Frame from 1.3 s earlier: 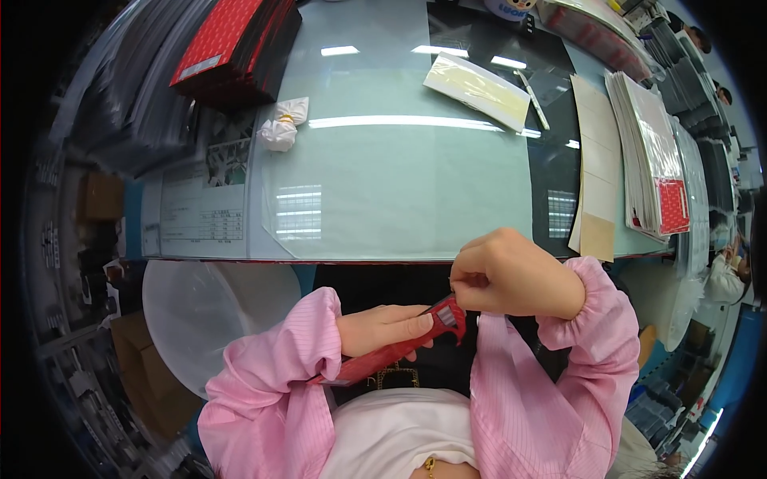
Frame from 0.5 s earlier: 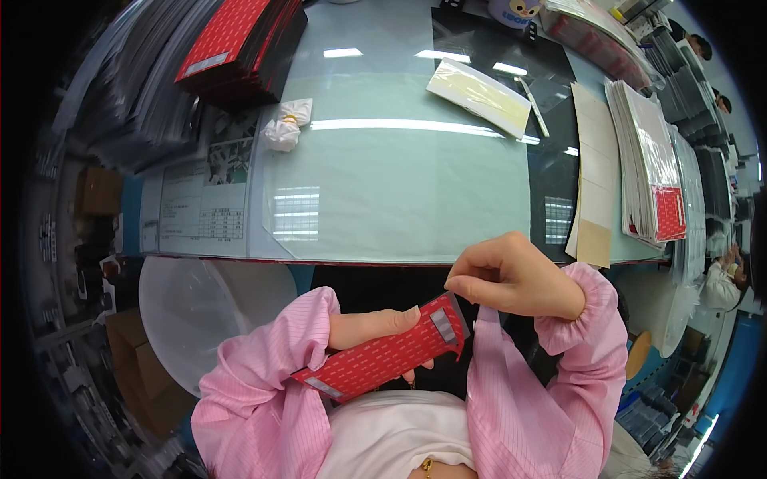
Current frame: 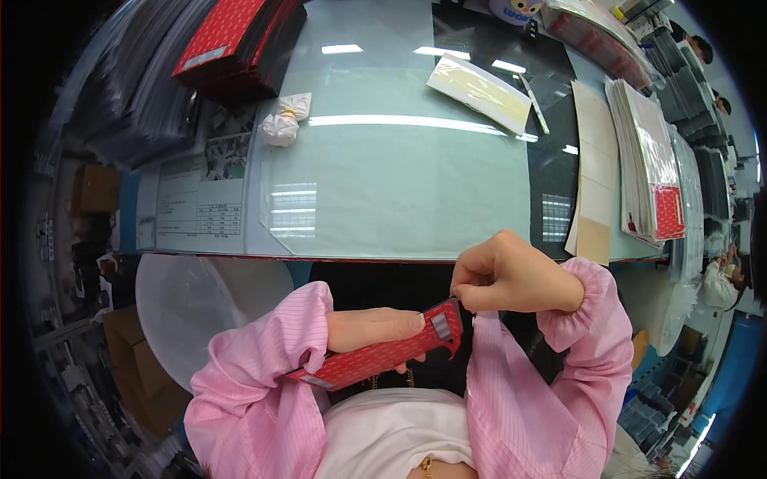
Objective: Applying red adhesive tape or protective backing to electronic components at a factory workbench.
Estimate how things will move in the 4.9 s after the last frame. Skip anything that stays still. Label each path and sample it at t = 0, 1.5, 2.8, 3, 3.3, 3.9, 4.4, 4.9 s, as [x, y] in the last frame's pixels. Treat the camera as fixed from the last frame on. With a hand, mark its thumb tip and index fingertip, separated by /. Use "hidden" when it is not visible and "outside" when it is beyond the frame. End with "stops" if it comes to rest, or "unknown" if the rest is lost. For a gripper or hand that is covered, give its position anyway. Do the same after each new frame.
red adhesive-backed panel: [381, 353] [278, 237] [321, 228] [324, 228] [330, 226] [328, 224] [314, 218] [306, 221]
left hand: [426, 312]/[430, 347] [247, 326]/[315, 183] [246, 244]/[360, 209] [251, 239]/[365, 208] [254, 229]/[366, 205] [253, 231]/[364, 206] [234, 240]/[355, 203] [234, 248]/[343, 200]
right hand: [460, 295]/[463, 297] [380, 295]/[388, 311] [426, 291]/[426, 298] [427, 293]/[429, 298] [427, 292]/[424, 300] [421, 285]/[425, 298] [420, 282]/[420, 293] [413, 276]/[415, 285]

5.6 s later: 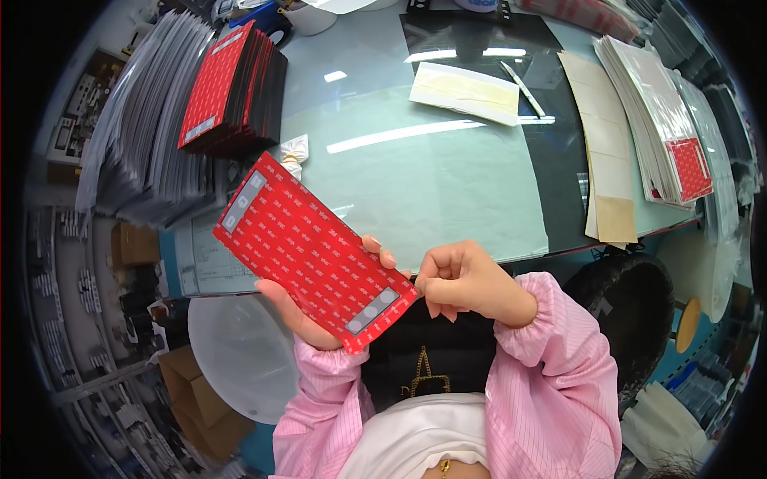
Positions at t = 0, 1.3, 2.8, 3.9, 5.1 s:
red adhesive-backed panel: [315, 255] [312, 256] [324, 259] [326, 259] [332, 254]
left hand: [257, 285]/[333, 225] [254, 284]/[328, 225] [263, 280]/[346, 236] [261, 282]/[345, 232] [265, 278]/[366, 232]
right hand: [422, 288]/[424, 296] [419, 288]/[423, 300] [433, 291]/[431, 314] [428, 282]/[426, 305] [440, 300]/[437, 299]

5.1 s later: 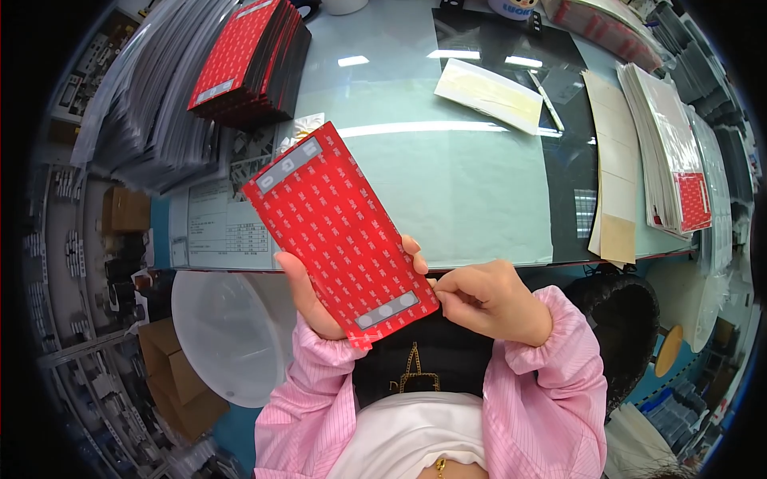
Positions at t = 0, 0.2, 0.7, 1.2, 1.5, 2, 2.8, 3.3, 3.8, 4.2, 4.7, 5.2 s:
red adhesive-backed panel: [342, 238] [344, 238] [351, 238] [351, 236] [350, 236] [328, 241] [301, 284] [317, 254] [325, 250] stops
left hand: [267, 256]/[380, 220] [269, 251]/[379, 218] [273, 243]/[387, 219] [271, 242]/[392, 220] [270, 244]/[392, 222] [254, 272]/[373, 217] [267, 374]/[354, 250] [252, 281]/[326, 213] [267, 266]/[343, 209] [267, 262]/[341, 206] [265, 265]/[337, 204] [264, 267]/[348, 205]
right hand: [445, 298]/[443, 297] [444, 303]/[440, 298] [445, 305]/[444, 299] [447, 304]/[443, 304] [446, 305]/[445, 301] [448, 292]/[449, 297] [425, 286]/[432, 287] [450, 278]/[447, 286] [431, 267]/[435, 301] [438, 263]/[428, 284] [434, 271]/[427, 281] [436, 276]/[435, 287]

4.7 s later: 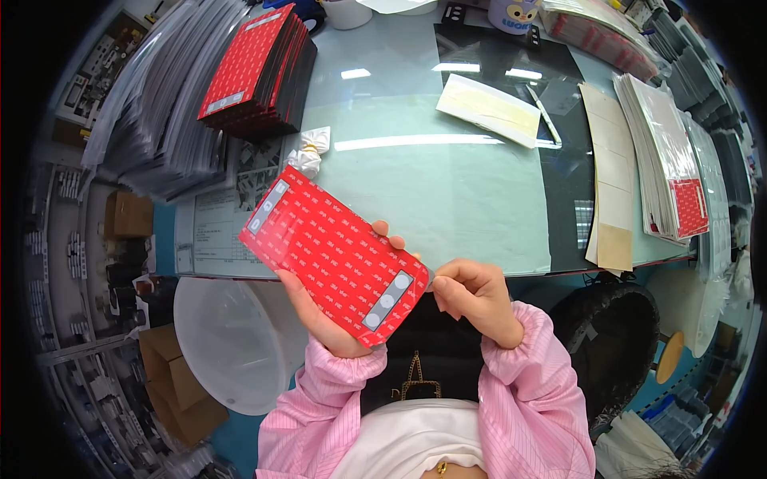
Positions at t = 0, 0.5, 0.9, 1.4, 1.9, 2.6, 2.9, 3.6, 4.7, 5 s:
red adhesive-backed panel: [333, 257] [333, 254] [328, 254] [325, 256] [325, 257] [323, 260] [324, 258] [321, 259] [313, 290] [381, 282]
left hand: [273, 273]/[343, 215] [273, 274]/[354, 216] [266, 280]/[354, 219] [267, 286]/[349, 218] [265, 286]/[347, 218] [264, 289]/[340, 220] [264, 288]/[341, 219] [263, 286]/[338, 217] [311, 335]/[307, 222] [403, 308]/[392, 237]
right hand: [436, 280]/[429, 290] [437, 285]/[436, 296] [438, 289]/[437, 298] [437, 286]/[437, 296] [437, 286]/[437, 295] [432, 283]/[436, 291] [434, 282]/[437, 292] [429, 287]/[432, 291] [402, 347]/[397, 283] [450, 282]/[455, 243]

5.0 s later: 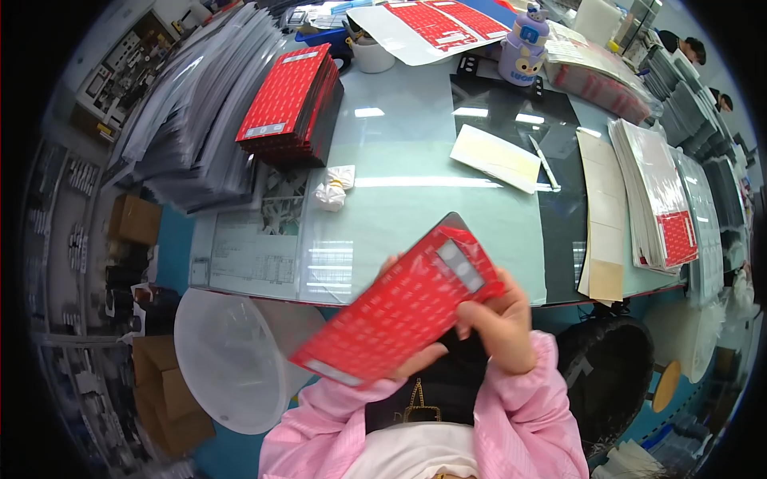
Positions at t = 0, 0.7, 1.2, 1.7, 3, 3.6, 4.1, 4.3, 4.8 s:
red adhesive-backed panel: [398, 305] [454, 344] [449, 345] [449, 342] [432, 346] [428, 339] [407, 246] [411, 228] [413, 215]
slim craft knife: [544, 162] [544, 162] [544, 162] [544, 162] [544, 162] [544, 162] [541, 157] [561, 169] [499, 265]
left hand: [415, 330]/[407, 269] [452, 340]/[447, 314] [450, 336]/[444, 309] [448, 336]/[440, 312] [422, 335]/[419, 315] [415, 324]/[410, 300] [418, 237]/[418, 201] [457, 265]/[439, 234] [452, 243]/[444, 243]
right hand: [458, 308]/[464, 274] [474, 305]/[476, 279] [452, 321]/[451, 312] [481, 314]/[481, 305] [506, 296]/[502, 298] [480, 312]/[490, 281] [546, 163]/[552, 162] [559, 162]/[565, 160] [508, 282]/[500, 259]

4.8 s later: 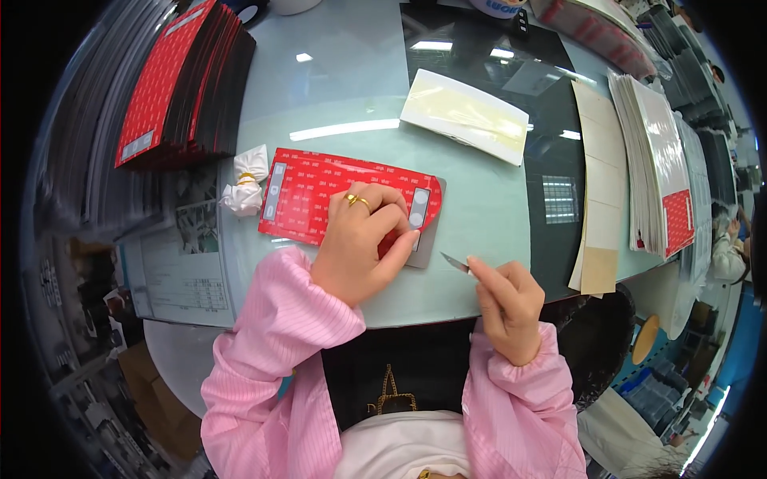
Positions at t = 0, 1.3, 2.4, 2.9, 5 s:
left hand: [408, 239]/[397, 242] [405, 234]/[412, 217] stops

